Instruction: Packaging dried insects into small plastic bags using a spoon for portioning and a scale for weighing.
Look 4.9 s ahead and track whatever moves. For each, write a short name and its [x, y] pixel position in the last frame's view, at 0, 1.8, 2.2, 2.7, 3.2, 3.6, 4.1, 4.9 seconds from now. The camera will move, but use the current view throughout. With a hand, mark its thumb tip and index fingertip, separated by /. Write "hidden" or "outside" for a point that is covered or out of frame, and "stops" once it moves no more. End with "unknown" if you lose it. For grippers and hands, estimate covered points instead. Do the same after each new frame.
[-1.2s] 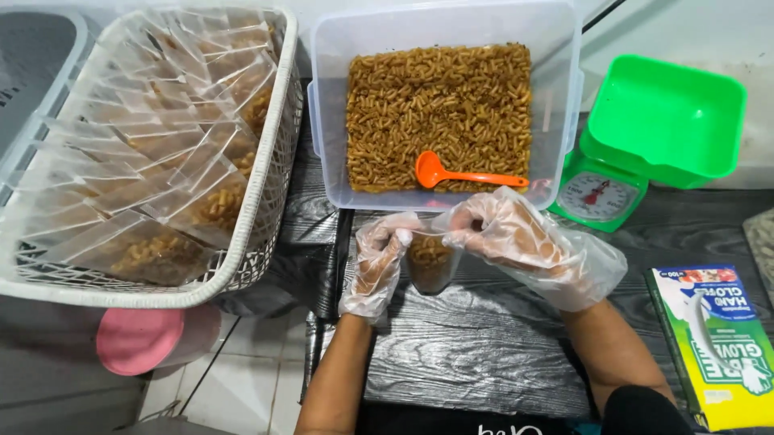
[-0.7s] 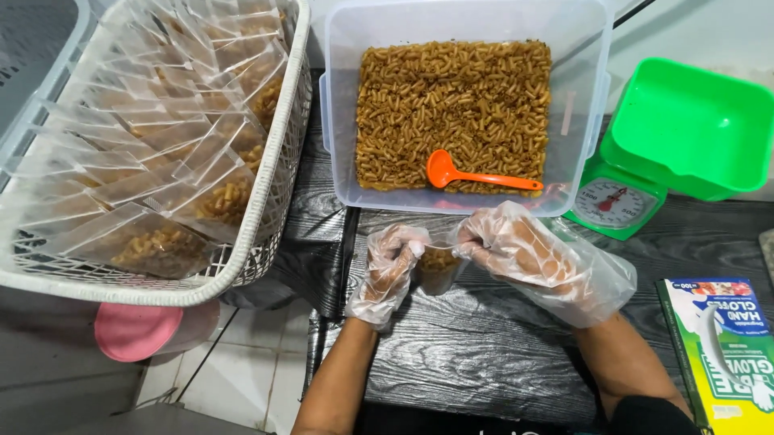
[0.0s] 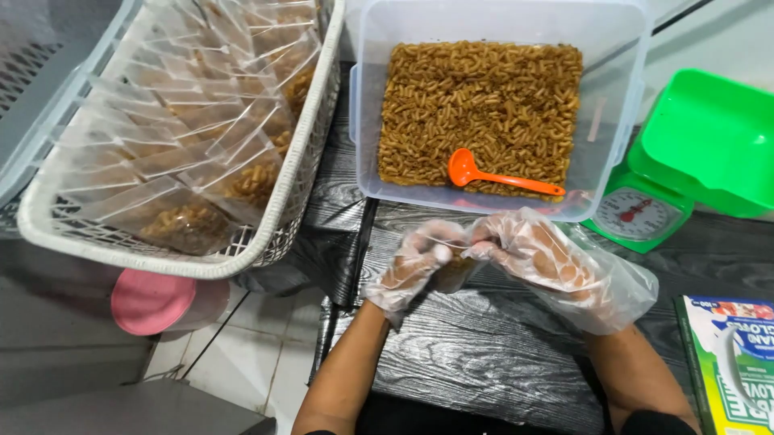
small clear plastic bag filled with dried insects: [453, 268] [233, 225] [205, 213] [204, 199] stops
small clear plastic zip bag: hidden hidden hidden hidden hidden hidden [591, 274] [560, 270]
left hand: [450, 248]/[465, 233] [200, 219]/[233, 217] [224, 233]/[232, 208] [228, 236]/[246, 215] [165, 198]/[214, 185] [397, 273]/[432, 251] [562, 308]/[583, 250] [562, 331]/[544, 217]
right hand: [469, 250]/[469, 249] [234, 171]/[234, 187] [184, 168]/[172, 168] [278, 184]/[279, 177] [453, 219]/[426, 200] [594, 261]/[597, 244] [592, 295]/[624, 247] [588, 250]/[585, 232]

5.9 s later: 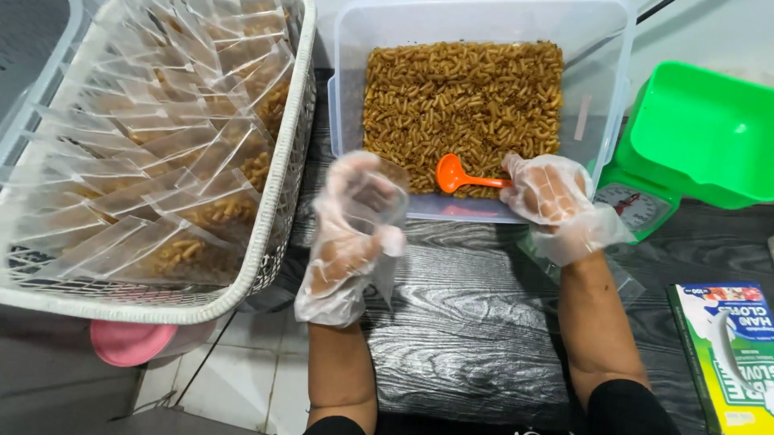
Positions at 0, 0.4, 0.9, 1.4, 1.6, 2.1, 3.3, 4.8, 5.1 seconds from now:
small clear plastic zip bag: [382, 230] [387, 221] [395, 222] [392, 221] [383, 218] [382, 221] [392, 216] [368, 220] [368, 221]
orange plastic spoon: [480, 181] [486, 164] [500, 160] [478, 170] [444, 172] [414, 176] [451, 166] [392, 167] [399, 169]
left hand: [402, 242]/[375, 155] [414, 212]/[381, 163] [427, 210]/[390, 171] [415, 199]/[385, 165] [402, 195]/[373, 158] [414, 195]/[375, 164] [442, 188]/[403, 156] [394, 188]/[359, 153] [400, 186]/[363, 155]
right hand: [497, 188]/[509, 172] [497, 167]/[506, 148] [494, 127]/[498, 138] [463, 150]/[478, 152] [440, 166]/[450, 164] [417, 168]/[425, 175] [477, 179]/[481, 192] [383, 169]/[391, 169] [402, 149]/[406, 162]

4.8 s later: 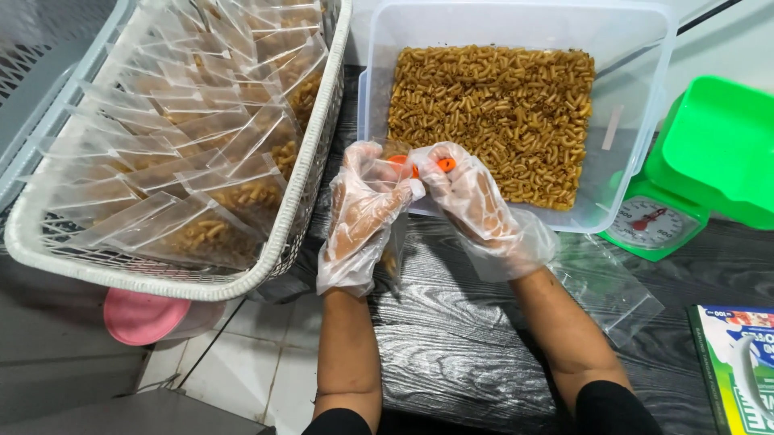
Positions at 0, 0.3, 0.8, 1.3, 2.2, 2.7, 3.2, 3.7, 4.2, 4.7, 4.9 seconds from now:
small clear plastic zip bag: [391, 217] [391, 218] [412, 219] [410, 219] [390, 213] [388, 214] [414, 217] [416, 218] [396, 213] [386, 213] [384, 213]
orange plastic spoon: [417, 167] [425, 169] [500, 142] [461, 175] [467, 175] [426, 173] [490, 140] [473, 166] [538, 165] [450, 167] [433, 168]
left hand: [419, 187]/[386, 151] [426, 186]/[390, 153] [450, 195]/[412, 158] [453, 188]/[412, 150] [416, 185]/[376, 153] [417, 180]/[381, 151] [446, 193]/[409, 151] [467, 190]/[423, 148] [424, 184]/[386, 147] [411, 186]/[372, 147] [408, 186]/[367, 148]
right hand: [409, 167]/[417, 168] [430, 149]/[433, 162] [529, 127]/[529, 141] [507, 183]/[506, 183] [455, 169]/[466, 166] [425, 162]/[428, 171] [522, 118]/[528, 128] [481, 191]/[483, 194] [537, 153]/[535, 154] [442, 165]/[452, 167] [428, 168]/[434, 167]

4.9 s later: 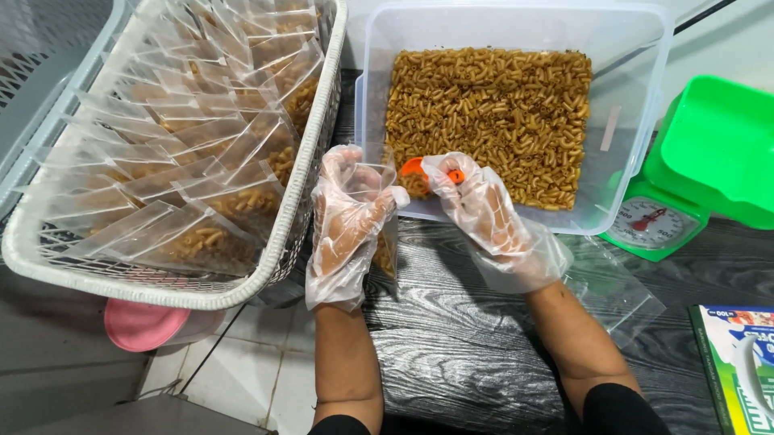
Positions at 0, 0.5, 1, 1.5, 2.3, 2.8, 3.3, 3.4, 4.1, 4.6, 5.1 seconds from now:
small clear plastic zip bag: [381, 220] [393, 220] [419, 226] [414, 225] [394, 219] [391, 218] [394, 219] [400, 220] [410, 224] [401, 221] [393, 220]
orange plastic spoon: [429, 173] [441, 167] [507, 145] [470, 169] [489, 179] [417, 178] [450, 162] [476, 147] [471, 168] [570, 178] [479, 174]
left hand: [404, 192]/[363, 155] [418, 199]/[381, 155] [452, 201]/[417, 160] [460, 200]/[423, 157] [422, 191]/[385, 157] [417, 192]/[383, 152] [418, 193]/[383, 155] [422, 196]/[388, 155] [443, 195]/[405, 155] [429, 196]/[393, 158] [420, 192]/[383, 158]
right hand: [425, 173]/[430, 172] [462, 139]/[463, 150] [546, 132]/[547, 146] [502, 195]/[497, 188] [475, 172]/[486, 169] [416, 182]/[421, 182] [478, 134]/[480, 142] [511, 125]/[510, 133] [522, 198]/[507, 188] [561, 162]/[566, 157] [477, 163]/[484, 161]

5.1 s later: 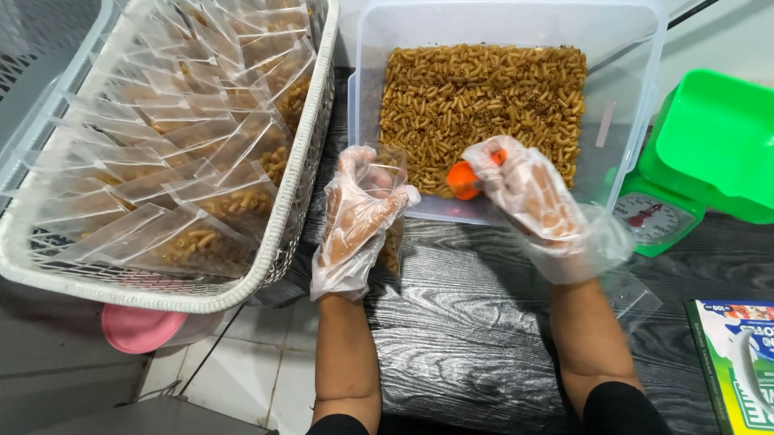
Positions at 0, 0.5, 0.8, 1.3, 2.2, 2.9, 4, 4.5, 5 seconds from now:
orange plastic spoon: [474, 172] [420, 172] [420, 174] [469, 144] [513, 139] [452, 173] [461, 146] [457, 152] [474, 143]
left hand: [414, 191]/[377, 157] [411, 189]/[375, 156] [409, 191]/[373, 157] [420, 194]/[388, 156] [424, 195]/[391, 157] [416, 197]/[382, 156] [418, 195]/[386, 159] [424, 195]/[392, 157] [425, 195]/[393, 159]
right hand: [472, 160]/[479, 159] [416, 174]/[421, 177] [422, 162]/[425, 170] [499, 121]/[506, 130] [519, 167]/[510, 165] [455, 160]/[460, 160] [496, 121]/[493, 127] [487, 180]/[484, 183] [500, 163]/[499, 174]

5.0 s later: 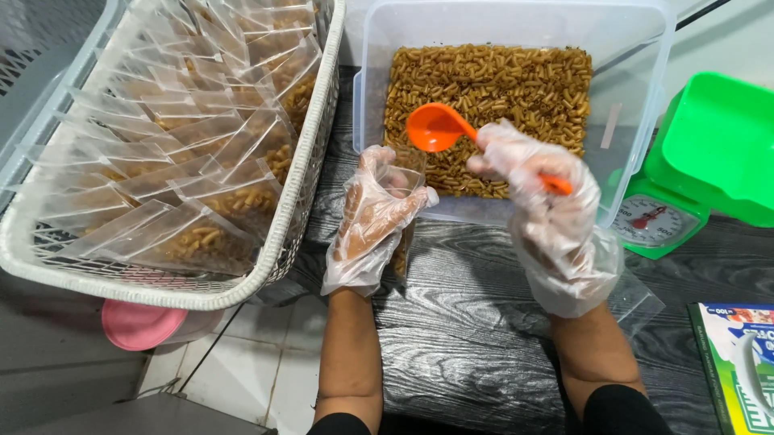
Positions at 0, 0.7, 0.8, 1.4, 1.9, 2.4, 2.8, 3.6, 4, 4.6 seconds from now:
orange plastic spoon: [481, 143] [462, 172] [448, 172] [426, 171] [465, 145] [450, 157] [489, 145] [427, 172] [434, 167] [480, 140]
right hand: [508, 162]/[506, 174] [459, 156]/[469, 164] [443, 161]/[452, 168] [428, 156]/[433, 164] [499, 122]/[495, 132] [470, 192]/[470, 209] [496, 156]/[494, 169] [420, 170]/[426, 172] [454, 139]/[451, 149] [517, 144]/[510, 141]

